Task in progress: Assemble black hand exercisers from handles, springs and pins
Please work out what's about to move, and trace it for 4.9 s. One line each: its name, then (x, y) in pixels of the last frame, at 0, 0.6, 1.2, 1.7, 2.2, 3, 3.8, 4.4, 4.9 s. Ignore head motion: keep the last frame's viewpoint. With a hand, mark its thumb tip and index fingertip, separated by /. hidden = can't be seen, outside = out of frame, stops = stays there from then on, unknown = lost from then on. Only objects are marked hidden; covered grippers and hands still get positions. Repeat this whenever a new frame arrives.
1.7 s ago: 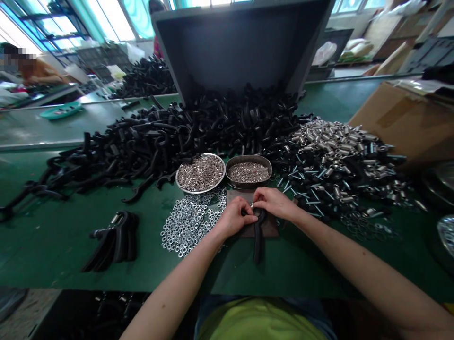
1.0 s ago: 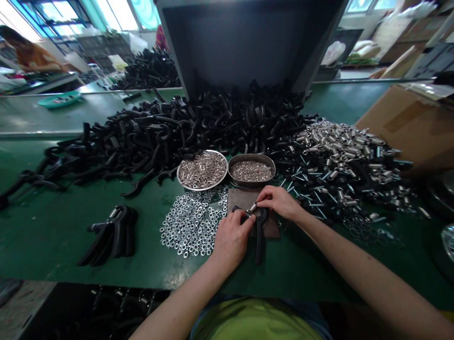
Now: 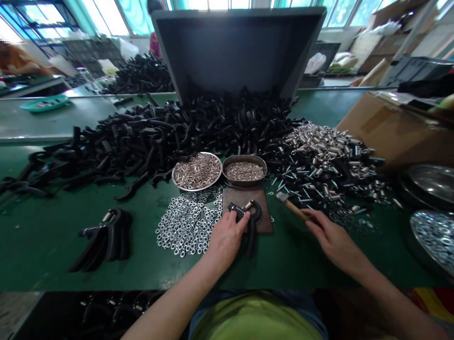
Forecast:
assembled black hand exerciser: (251, 222) (251, 222) (251, 220) (198, 204) (128, 193) (93, 229) stops
hammer with wooden handle: (309, 220) (278, 212) (287, 228) (305, 231) (317, 232) (344, 246) stops
black slotted handle: hidden hidden hidden hidden hidden (275, 143) (197, 202) (206, 208) (207, 212)
left hand: (238, 224)/(248, 213) (237, 225)/(246, 212) (237, 225)/(238, 223) (185, 207)/(183, 208) (134, 193)/(129, 188) (277, 147)/(277, 145) (199, 198)/(201, 195) (199, 211)/(207, 211) (228, 214)/(225, 209)
right hand: (310, 222)/(303, 213) (281, 215)/(272, 200) (287, 232)/(273, 213) unknown

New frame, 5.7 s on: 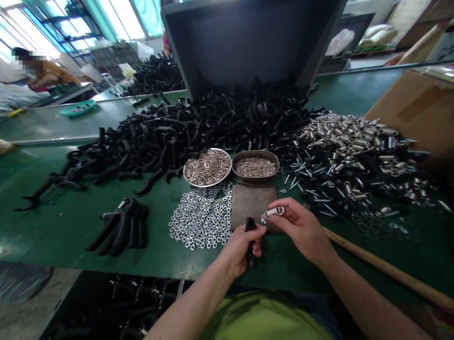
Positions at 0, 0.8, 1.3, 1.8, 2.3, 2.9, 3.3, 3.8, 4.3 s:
black slotted handle: (250, 238) (266, 245) (254, 228) (261, 224) (250, 238) (251, 233) (249, 230) (243, 216) (241, 213)
silver coil spring: (273, 212) (276, 227) (256, 204) (267, 206) (257, 212) (243, 204) (242, 202) (241, 198) (246, 201)
adjusting screw with black knob: hidden hidden hidden hidden hidden (265, 211) (260, 213) (258, 213) (248, 220)
left hand: (267, 229)/(260, 232) (284, 249)/(273, 249) (256, 205)/(266, 220) (271, 217)/(270, 229) (247, 209)/(263, 227) (247, 206)/(251, 215) (247, 207)/(248, 215) (248, 206)/(245, 208) (255, 223)/(241, 209)
right hand: (268, 217)/(268, 210) (285, 186)/(282, 187) (281, 185)/(280, 189) (267, 214)/(263, 218) (284, 175)/(287, 170) (268, 216)/(261, 211) (259, 213)/(257, 217) (262, 209)/(258, 208) (240, 183)/(240, 188)

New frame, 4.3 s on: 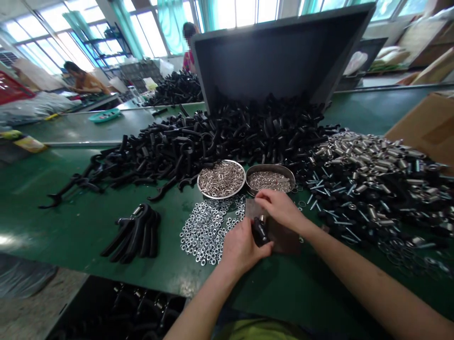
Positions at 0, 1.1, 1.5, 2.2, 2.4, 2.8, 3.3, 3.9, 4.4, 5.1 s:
hammer with wooden handle: outside outside outside outside outside outside (419, 295) (390, 280) (404, 298) (412, 299)
black slotted handle: (256, 230) (260, 235) (261, 236) (262, 237) (258, 233) (256, 242) (260, 226) (266, 237) stops
silver coil spring: (262, 218) (268, 217) (270, 217) (270, 221) (270, 221) (257, 213) (272, 213) (280, 225) (281, 226) (284, 225)
adjusting screw with black knob: (264, 239) (266, 241) (268, 242) (268, 243) (268, 237) (247, 222) (259, 232) (274, 245) (275, 244) (278, 244)
left hand: (272, 243)/(257, 226) (270, 249)/(259, 227) (270, 247)/(261, 224) (271, 249)/(267, 223) (271, 241)/(262, 218) (243, 216)/(255, 222) (272, 232)/(268, 216) (275, 251)/(268, 227) (277, 251)/(271, 223) (280, 250)/(276, 224)
right hand: (256, 199)/(256, 204) (271, 220)/(264, 220) (266, 225)/(262, 225) (273, 184)/(272, 186) (276, 180)/(274, 181) (271, 224)/(270, 229) (276, 222)/(274, 222) (334, 255)/(337, 248) (348, 264)/(351, 260) (349, 265)/(351, 259)

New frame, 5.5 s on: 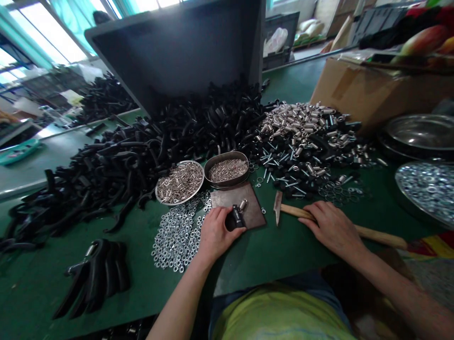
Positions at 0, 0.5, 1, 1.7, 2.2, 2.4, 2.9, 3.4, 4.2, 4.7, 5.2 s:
hammer with wooden handle: (336, 225) (334, 223) (334, 223) (334, 223) (320, 220) (314, 218) (299, 214) (279, 213) (321, 228) stops
black slotted handle: (231, 220) (216, 220) (218, 226) (228, 228) (231, 220) (235, 224) (235, 221) (235, 219) (251, 219) (257, 230) (244, 235)
silver coil spring: (243, 204) (222, 197) (218, 199) (231, 200) (244, 202) (247, 205) (247, 207) (247, 206) (255, 195) (254, 202) (238, 198)
adjusting screw with black knob: (240, 223) (225, 216) (209, 209) (220, 212) (240, 223) (244, 227) (245, 226) (245, 225) (262, 210) stops
black hooked handle: hidden hidden hidden hidden hidden hidden hidden hidden hidden (124, 171) (196, 220)
left hand: (243, 228)/(235, 210) (212, 202)/(217, 201) (205, 207)/(215, 211) (217, 209)/(227, 209) (245, 229)/(239, 206) (246, 232)/(239, 208) (245, 231)/(235, 213) (245, 231)/(235, 212) (243, 225)/(237, 209) (128, 166)/(122, 166) (207, 216)/(201, 201)
right hand: (300, 217)/(305, 212) (267, 215)/(265, 217) (235, 210)/(235, 212) (235, 209)/(239, 213) (242, 210)/(245, 213) (254, 210)/(249, 211) (296, 213)/(289, 209) (273, 214)/(260, 200) (246, 211)/(242, 205) (248, 213)/(245, 216) (240, 207)/(236, 209)

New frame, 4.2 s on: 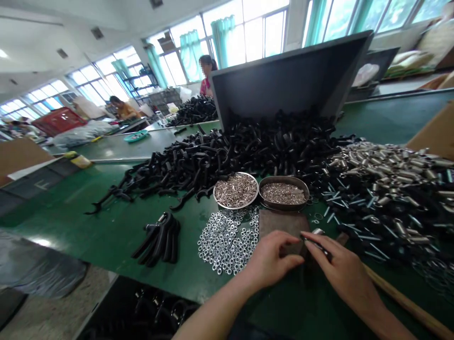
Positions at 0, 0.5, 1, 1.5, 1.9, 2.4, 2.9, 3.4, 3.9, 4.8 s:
black slotted handle: (309, 257) (310, 273) (305, 271) (320, 303) (303, 294) (305, 299) (304, 297) (289, 269) stops
silver coil spring: (319, 232) (310, 239) (302, 228) (306, 245) (297, 244) (295, 250) (295, 257) (279, 234) stops
adjusting screw with black knob: (326, 253) (328, 252) (330, 251) (336, 277) (322, 266) (312, 259) (304, 253) (298, 248) stops
black hooked handle: hidden (198, 168) (255, 231) (286, 258) (277, 257) (276, 267) (281, 269) (266, 254) stops
left hand: (301, 259)/(297, 239) (203, 165)/(198, 164) (271, 233)/(262, 216) (322, 286)/(294, 243) (310, 273)/(280, 230) (304, 288)/(279, 237) (301, 289)/(288, 242) (238, 200)/(235, 195) (233, 187)/(231, 188) (275, 241)/(273, 244)
right hand: (308, 245)/(301, 237) (304, 249)/(298, 250) (309, 239)/(300, 238) (311, 261)/(305, 267) (315, 261)/(307, 254) (287, 255)/(292, 264) (290, 256)/(291, 257) (256, 198)/(255, 201) (247, 188)/(245, 186) (278, 221)/(279, 225)

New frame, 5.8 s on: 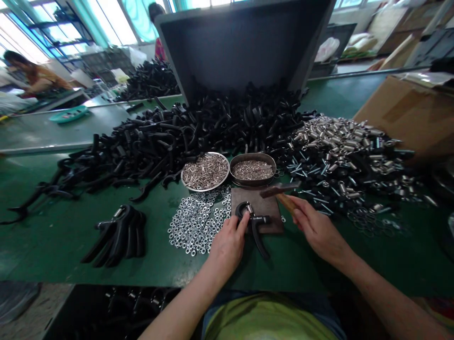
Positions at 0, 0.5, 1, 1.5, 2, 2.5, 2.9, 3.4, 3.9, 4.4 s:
hammer with wooden handle: (302, 214) (302, 242) (320, 244) (305, 218) (305, 218) (305, 218) (305, 218) (305, 218) (314, 220) (324, 222)
black slotted handle: (259, 240) (257, 240) (256, 239) (240, 227) stops
adjusting screw with black knob: (267, 220) (265, 221) (266, 219) (238, 210) (238, 209) (238, 209) (238, 209) hidden hidden hidden
black hooked handle: (239, 215) (238, 224) (238, 213) (261, 227) (262, 231) stops
left hand: (239, 231)/(248, 213) (238, 230)/(238, 215) (240, 230)/(247, 216) (266, 239)/(262, 224) (249, 178)/(250, 178) (252, 176)/(251, 174) (247, 178)/(245, 181) (255, 213)/(253, 214) (258, 217)/(255, 217) (258, 218)/(254, 217)
right hand: (293, 210)/(283, 199) (301, 228)/(291, 223) (301, 235)/(293, 218) (266, 175)/(265, 178) (257, 170)/(257, 171) (265, 200)/(264, 201) (261, 201)/(260, 203) (259, 202)/(258, 202) (271, 206)/(266, 199) (323, 225)/(312, 211)

